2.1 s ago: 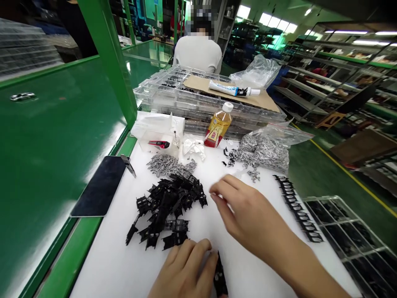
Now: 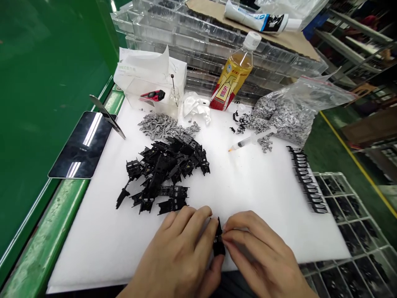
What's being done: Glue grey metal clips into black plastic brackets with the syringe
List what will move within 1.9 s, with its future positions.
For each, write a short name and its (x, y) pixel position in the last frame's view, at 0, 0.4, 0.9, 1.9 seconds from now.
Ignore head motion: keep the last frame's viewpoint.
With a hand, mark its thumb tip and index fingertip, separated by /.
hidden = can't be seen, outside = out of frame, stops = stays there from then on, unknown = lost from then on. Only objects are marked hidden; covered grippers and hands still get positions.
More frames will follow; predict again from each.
left hand: (215, 248)/(220, 222) (215, 249)/(222, 223) (208, 251)/(227, 226) (215, 248)/(223, 241)
right hand: (231, 241)/(223, 240) (234, 242)/(231, 242) (238, 236)/(227, 219) (239, 246)/(224, 235)

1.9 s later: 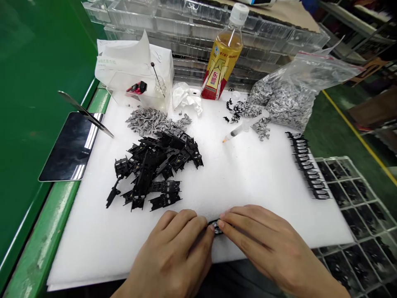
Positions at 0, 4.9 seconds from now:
glue syringe: (240, 129) (303, 215)
black plastic bracket: (165, 200) (211, 231)
left hand: (209, 241)/(217, 234) (212, 246)/(209, 221)
right hand: (233, 238)/(218, 228) (320, 213)/(314, 224)

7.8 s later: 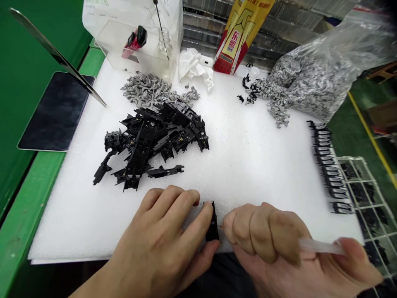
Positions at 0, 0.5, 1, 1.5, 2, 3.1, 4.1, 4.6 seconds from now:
glue syringe: (285, 241) (276, 251) (290, 250) (291, 249) (278, 255) (276, 245) (278, 249) (280, 249)
right hand: (349, 239)/(297, 259) (362, 261)/(291, 277) (367, 260)/(298, 269) (376, 249)/(305, 272) (371, 273)/(288, 283) (340, 232)/(287, 261) (345, 243)/(292, 268) (348, 252)/(293, 271)

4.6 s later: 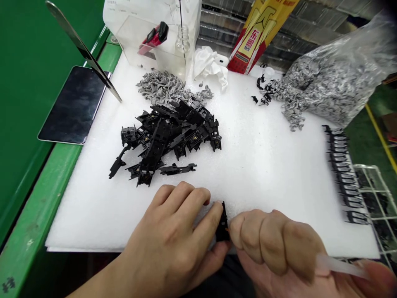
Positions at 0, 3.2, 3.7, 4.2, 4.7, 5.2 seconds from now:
small grey metal clip: hidden (202, 88) (197, 97) (234, 185) (240, 208) (222, 226)
right hand: (380, 262)/(310, 277) (209, 80)/(216, 95) (203, 99)/(202, 110) (243, 190)/(235, 190) (248, 211)/(245, 221) (237, 231)/(223, 234)

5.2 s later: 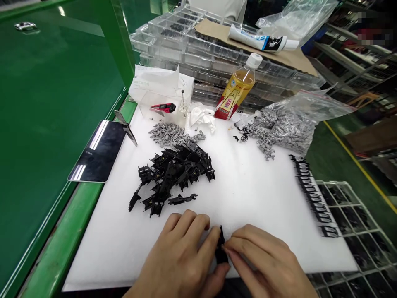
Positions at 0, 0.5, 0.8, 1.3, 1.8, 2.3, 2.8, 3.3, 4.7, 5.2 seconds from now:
black plastic bracket: (221, 247) (221, 245) (215, 242) (217, 243) (219, 244) (221, 245) (221, 244) (223, 234) (315, 245) (309, 230)
small grey metal clip: (223, 247) (223, 247) (221, 247) hidden hidden hidden (219, 249) (224, 241) (350, 252) (339, 238)
small grey metal clip: hidden hidden hidden (271, 156) (264, 174) (245, 209) (224, 251) (224, 235) (348, 246) (339, 233)
left hand: (221, 256)/(220, 234) (223, 257)/(220, 234) (234, 259)/(229, 231) unknown
right hand: (236, 250)/(225, 255) (235, 246)/(235, 256) (281, 168)/(281, 170) (270, 154)/(274, 156) (270, 178)/(267, 182) (231, 251)/(229, 264) (237, 250)/(233, 255) (240, 246)/(230, 228) (374, 263)/(363, 256) (367, 253)/(351, 244)

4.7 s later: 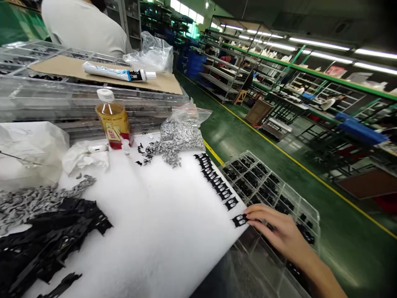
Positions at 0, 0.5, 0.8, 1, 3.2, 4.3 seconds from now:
glue syringe: hidden hidden hidden hidden (182, 270) outside
black plastic bracket: (240, 220) (235, 210) (233, 215) (232, 220) stops
black plastic bracket: (61, 286) (61, 286) (61, 286) (61, 286) outside outside
small grey metal clip: (241, 223) (236, 213) hidden hidden hidden hidden
small grey metal clip: (239, 218) (235, 209) hidden hidden hidden hidden
right hand: (252, 221)/(247, 220) (250, 214)/(242, 213) unknown

